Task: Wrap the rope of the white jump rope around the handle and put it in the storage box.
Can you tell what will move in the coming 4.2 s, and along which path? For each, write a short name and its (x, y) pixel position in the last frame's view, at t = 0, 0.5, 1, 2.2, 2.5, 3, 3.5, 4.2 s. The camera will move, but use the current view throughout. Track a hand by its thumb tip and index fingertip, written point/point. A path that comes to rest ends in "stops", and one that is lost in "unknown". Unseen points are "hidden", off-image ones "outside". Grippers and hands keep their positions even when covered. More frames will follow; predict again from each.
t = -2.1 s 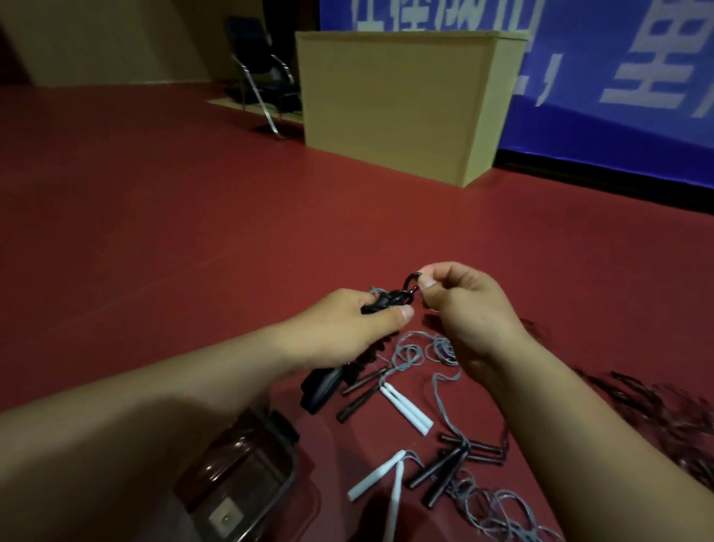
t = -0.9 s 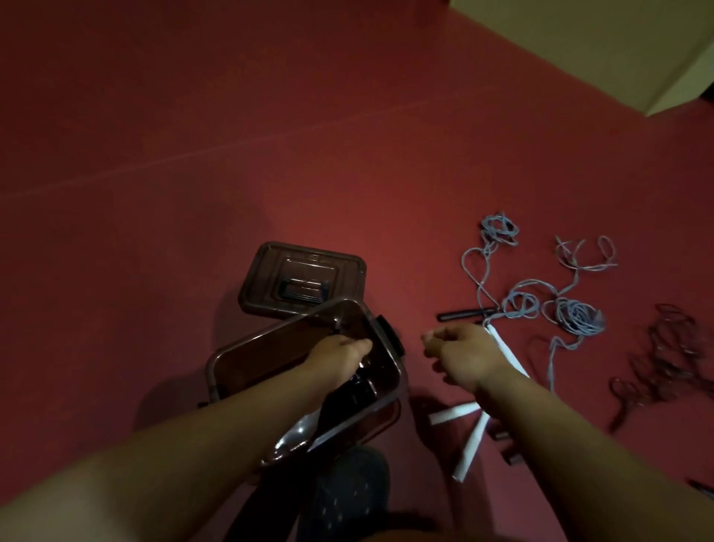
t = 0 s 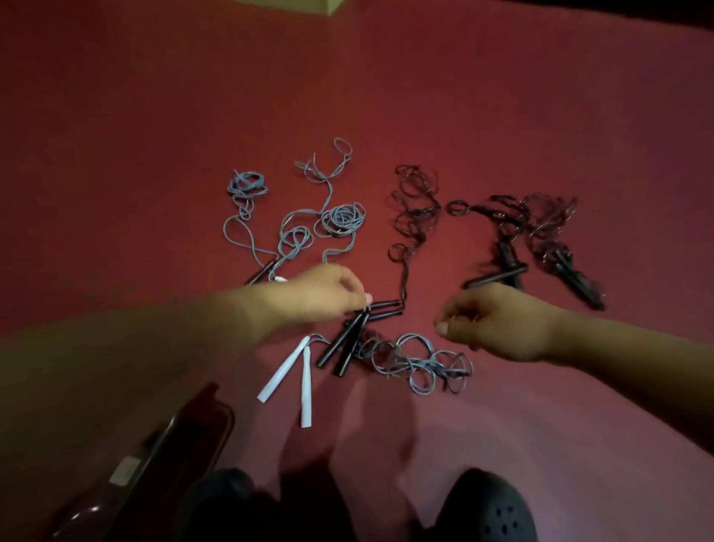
white-handled jump rope with gray cord: (303, 363) (306, 376) (294, 381) (301, 407) (319, 387) (354, 251) (407, 157) (348, 176)
left hand: (372, 301)/(362, 302) (321, 367)/(296, 353) (300, 367)/(293, 374) (283, 435)/(286, 419) (324, 431)/(303, 425) (366, 292)/(352, 272) (374, 144)/(368, 180) (362, 179)/(387, 195)
right hand: (437, 327)/(442, 332) (385, 360)/(384, 363) (400, 338)/(401, 344) (385, 384)/(382, 389) (386, 363)/(371, 361) (374, 237)/(350, 264) (480, 172)/(463, 200) (376, 218)/(350, 237)

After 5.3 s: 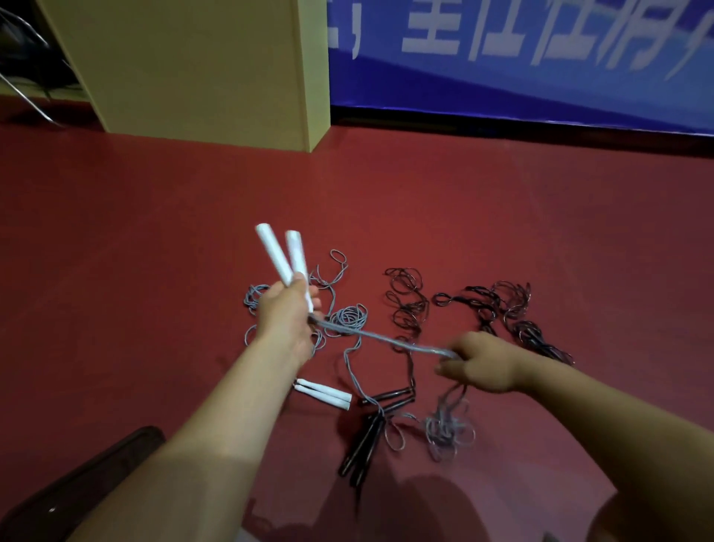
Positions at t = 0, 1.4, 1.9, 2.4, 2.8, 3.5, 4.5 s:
white-handled jump rope with gray cord: (292, 274) (419, 332) (414, 325) (423, 328) (373, 287) (404, 350) (422, 314)
right hand: (438, 368)/(457, 374) (470, 271)/(463, 298) (484, 255)/(480, 284) (457, 295)/(459, 287) (428, 318)/(432, 337) (430, 335)/(437, 356) (423, 325)/(424, 343)

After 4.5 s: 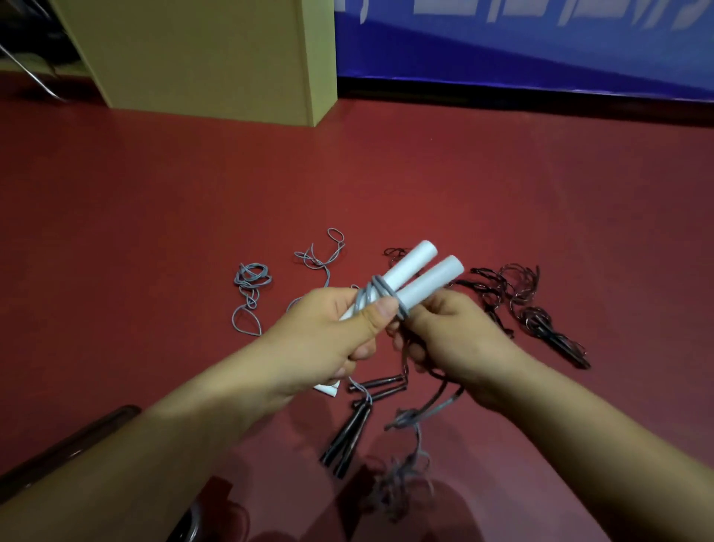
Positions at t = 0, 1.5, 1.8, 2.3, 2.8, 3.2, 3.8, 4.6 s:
white-handled jump rope with gray cord: (390, 293) (355, 307) (375, 344) (402, 371) (390, 289) (377, 264) (338, 240) (296, 240)
left hand: (394, 301)/(394, 328) (365, 321)/(352, 319) (382, 360)/(350, 362) (403, 386)/(376, 396) (393, 297)/(389, 327) (371, 269)/(387, 300) (334, 233)/(352, 267) (302, 240)/(308, 267)
right hand: (395, 306)/(392, 327) (383, 333)/(404, 350) (398, 322)/(396, 318) (413, 326)/(394, 311) (386, 298)/(389, 333) (396, 284)/(377, 302) (401, 294)/(395, 329) (410, 312)/(401, 347)

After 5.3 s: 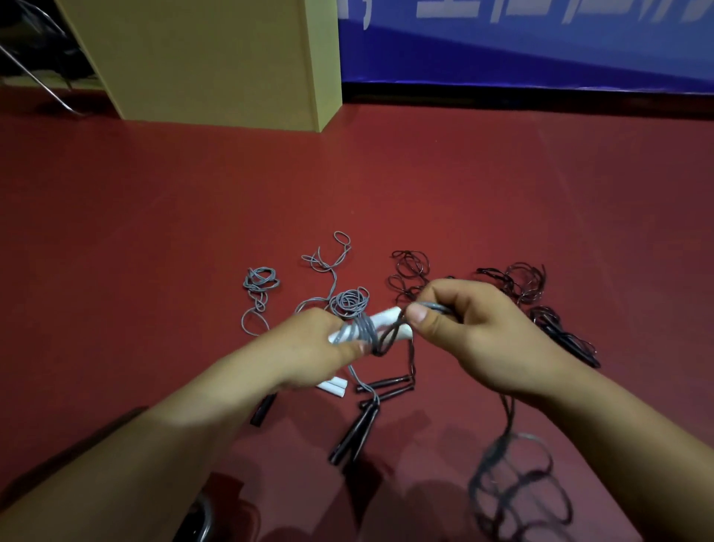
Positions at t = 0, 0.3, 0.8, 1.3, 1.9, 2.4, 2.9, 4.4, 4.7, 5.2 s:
white-handled jump rope with gray cord: (368, 332) (413, 368) (431, 383) (400, 292) (357, 257) (353, 270) (375, 314) (369, 266) (350, 256) (287, 228)
left hand: (366, 341)/(338, 359) (414, 384)/(390, 397) (423, 405)/(402, 416) (400, 302)/(401, 330) (346, 267)/(379, 281) (348, 286)/(342, 315) (370, 332)/(356, 345) (363, 282)/(358, 312) (343, 276)/(337, 293) (299, 240)/(309, 248)
right hand: (405, 307)/(424, 332) (434, 269)/(452, 305) (420, 290)/(430, 312) (399, 322)/(395, 336) (395, 308)/(397, 336) (374, 345)/(390, 367) (390, 323)/(384, 324) (388, 313)/(384, 330) (381, 334)/(386, 346) (391, 332)/(397, 335)

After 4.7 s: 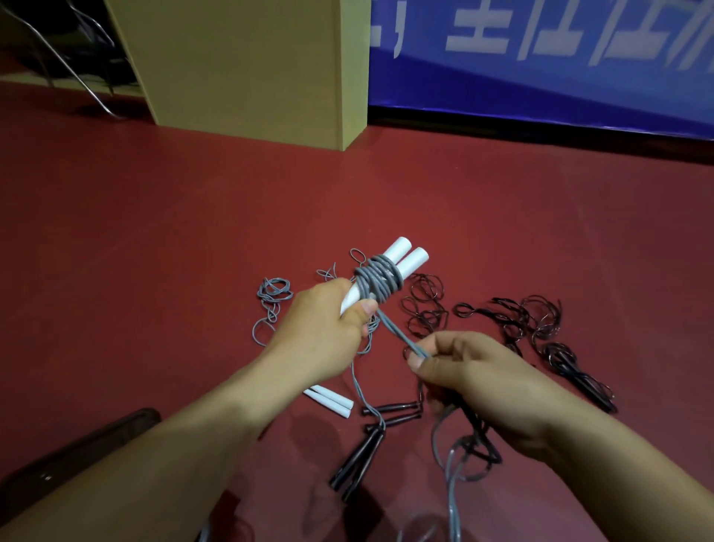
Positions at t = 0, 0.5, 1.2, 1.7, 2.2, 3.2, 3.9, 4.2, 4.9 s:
white-handled jump rope with gray cord: (378, 278) (319, 246) (340, 268) (369, 262) (369, 266) (442, 420) (403, 296) (371, 289) (363, 316)
left hand: (368, 297)/(361, 313) (328, 258)/(338, 266) (344, 285)/(356, 305) (372, 281)/(386, 294) (363, 283)/(369, 294) (418, 432)/(403, 432) (393, 315)/(376, 336) (359, 305)/(354, 323) (350, 329)/(347, 327)
right hand: (404, 360)/(408, 372) (414, 359)/(421, 362) (449, 314)/(443, 306) (397, 356)/(396, 344) (407, 340)/(411, 366) (438, 341)/(475, 343) (406, 354)/(401, 366) (413, 360)/(420, 379) (474, 351)/(456, 353)

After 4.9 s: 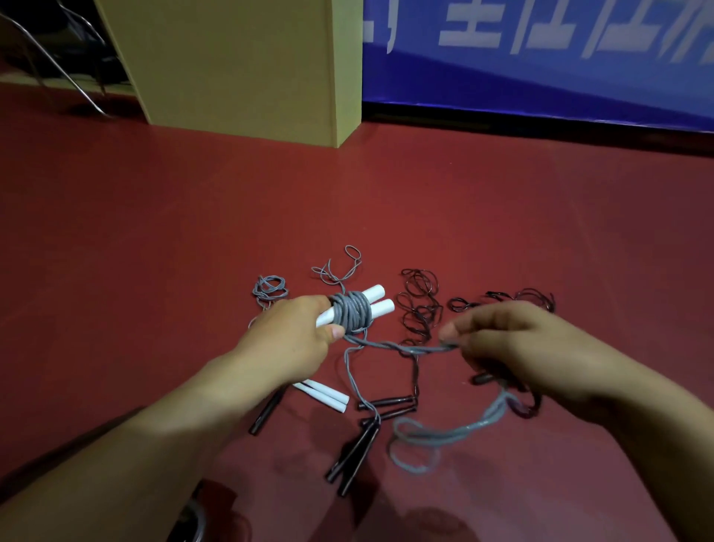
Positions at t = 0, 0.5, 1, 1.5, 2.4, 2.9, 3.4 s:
white-handled jump rope with gray cord: (351, 311) (403, 377) (418, 401) (407, 427) (358, 248) (323, 242) (319, 253)
left hand: (340, 324)/(337, 321) (386, 386)/(373, 393) (396, 412)/(377, 418) (381, 432)/(368, 436) (352, 267)/(355, 285) (320, 259)/(326, 275) (311, 272)/(311, 286)
right hand: (460, 342)/(442, 345) (474, 304)/(459, 290) (454, 300)/(474, 289) (443, 308)/(468, 299) (404, 355)/(392, 344) (414, 324)/(413, 335) (396, 344)/(423, 363)

